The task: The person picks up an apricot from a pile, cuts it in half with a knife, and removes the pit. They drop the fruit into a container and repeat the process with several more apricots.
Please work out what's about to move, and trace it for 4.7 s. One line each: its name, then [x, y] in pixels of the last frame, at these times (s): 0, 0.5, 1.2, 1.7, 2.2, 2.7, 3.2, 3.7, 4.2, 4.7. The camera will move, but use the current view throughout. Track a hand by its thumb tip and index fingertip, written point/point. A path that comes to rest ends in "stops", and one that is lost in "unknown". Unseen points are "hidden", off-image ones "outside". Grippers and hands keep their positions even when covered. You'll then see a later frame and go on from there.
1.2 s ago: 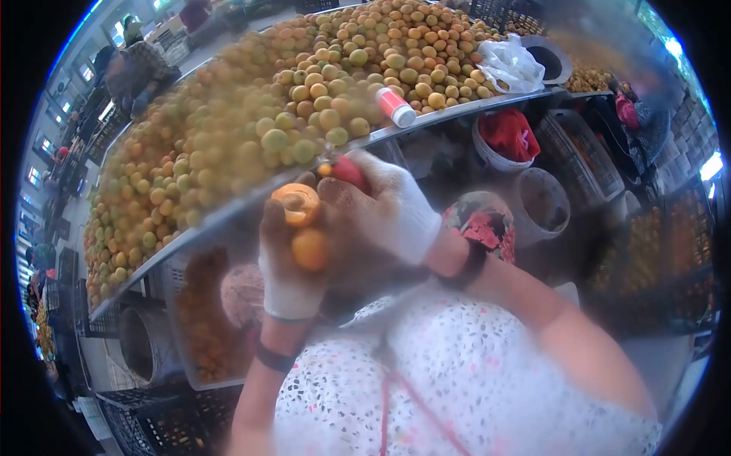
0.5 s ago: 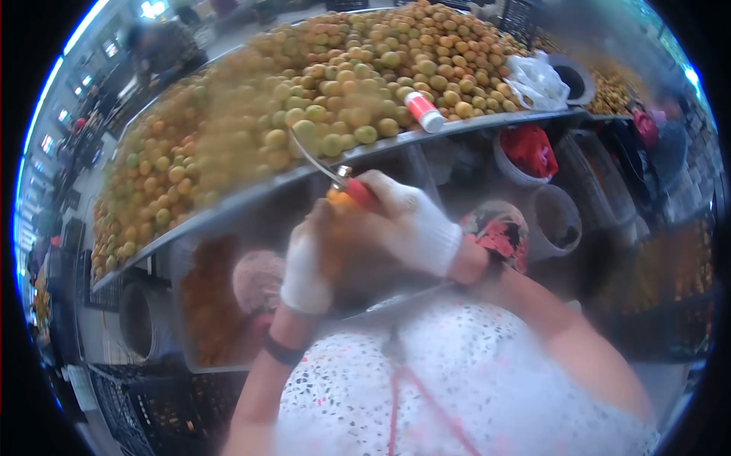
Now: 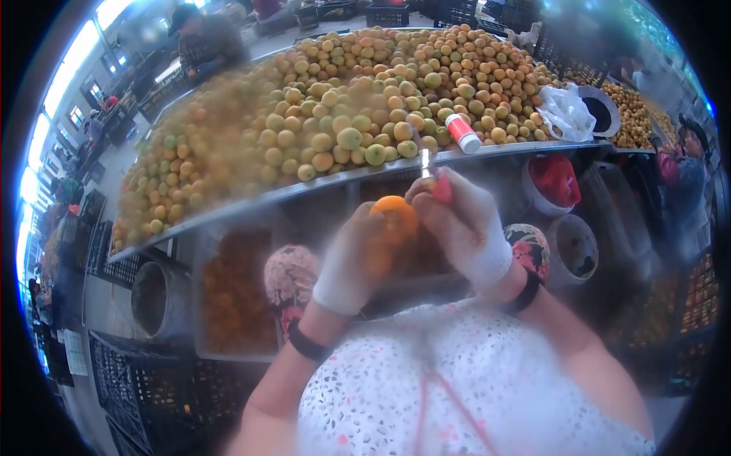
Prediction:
red-handled pitting knife: [435, 182] [500, 191] [512, 207] [523, 196] [507, 208] [468, 199] [492, 198] [504, 203] [486, 203] [499, 199]
cut orange apricot: [393, 220] [383, 215] [387, 216] [390, 217] [401, 215] [415, 213] [411, 222] [388, 240] [340, 276] [313, 225]
left hand: [382, 217]/[400, 202] [392, 220]/[386, 179] [395, 231]/[396, 190] [404, 232]/[402, 191] [417, 230]/[414, 188] [422, 216]/[420, 186] [399, 204]/[417, 192] [302, 184]/[329, 182] [328, 268]/[366, 230] [303, 192]/[324, 186]
right hand: [413, 209]/[418, 192] [438, 176]/[430, 180] [443, 190]/[431, 217] [462, 178]/[445, 210] [459, 178]/[453, 212] [469, 167]/[462, 184] [464, 178]/[449, 176] [486, 184]/[472, 191] [472, 182]/[457, 193] [483, 180]/[473, 187]

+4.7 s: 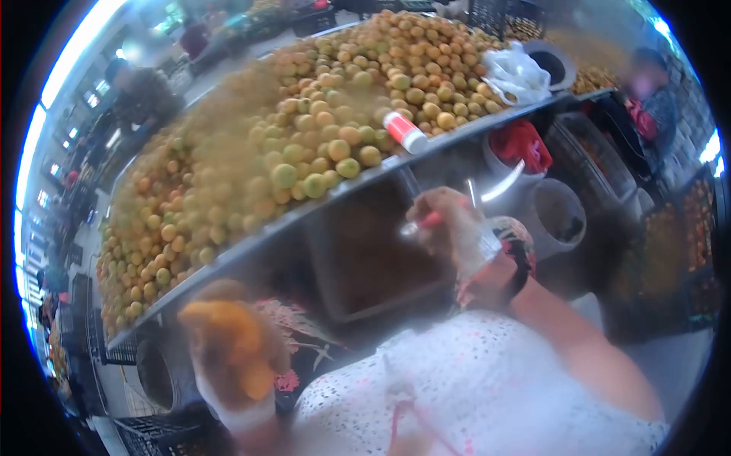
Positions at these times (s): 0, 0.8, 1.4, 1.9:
red-handled pitting knife: [457, 211] [467, 215] [418, 216] [357, 229]
left hand: [202, 320]/[236, 282] [230, 383]/[219, 342] [167, 296]/[159, 290] [180, 198]/[181, 190]
right hand: [432, 195]/[423, 204] [446, 200]/[432, 207] [396, 210]/[391, 217] [346, 243]/[348, 244]

